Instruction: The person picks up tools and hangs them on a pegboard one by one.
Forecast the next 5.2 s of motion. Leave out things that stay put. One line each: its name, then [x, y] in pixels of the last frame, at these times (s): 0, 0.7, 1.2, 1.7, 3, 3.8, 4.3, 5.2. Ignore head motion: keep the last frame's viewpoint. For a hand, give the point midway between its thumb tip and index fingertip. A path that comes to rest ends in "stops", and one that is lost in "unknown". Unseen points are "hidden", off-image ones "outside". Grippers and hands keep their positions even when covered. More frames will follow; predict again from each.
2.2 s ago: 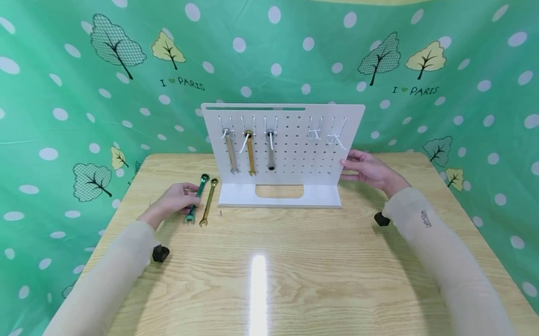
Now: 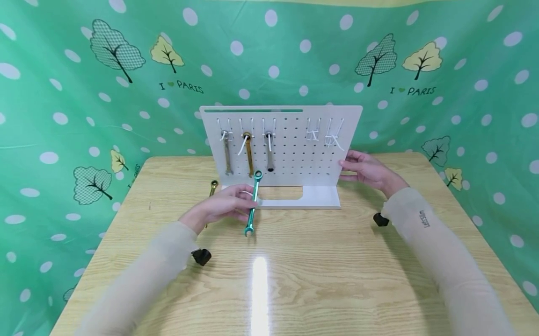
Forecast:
green combination wrench: [253, 203] [302, 180] [310, 163] [313, 164] [310, 158] [309, 155] stops
left hand: [254, 201] [301, 184] [311, 165] [314, 165] [309, 171] [305, 176] [303, 183] [240, 191]

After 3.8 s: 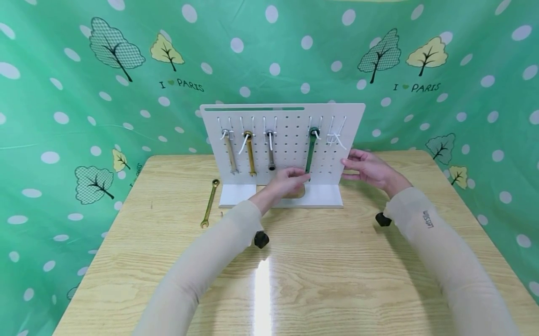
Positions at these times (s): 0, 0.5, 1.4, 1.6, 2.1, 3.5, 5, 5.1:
gold combination wrench: [211, 203] [211, 203] [211, 203] [211, 203] [211, 203] [208, 201] [219, 203] [224, 202]
left hand: [307, 175] [304, 182] [241, 190] [220, 189] [206, 194] [205, 194] [220, 199] [225, 199]

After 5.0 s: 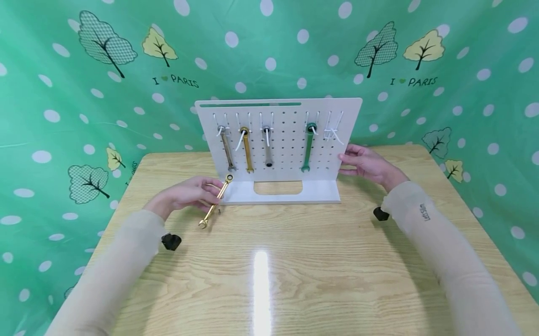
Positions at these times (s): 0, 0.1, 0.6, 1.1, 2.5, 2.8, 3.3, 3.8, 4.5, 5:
gold combination wrench: [216, 202] [222, 201] [259, 197] [288, 192] [335, 171] [334, 172] [332, 163] [329, 158] [328, 154] [328, 150]
left hand: [217, 197] [222, 197] [259, 192] [291, 186] [340, 167] [340, 165] [334, 169] [327, 176] [322, 179] [322, 183]

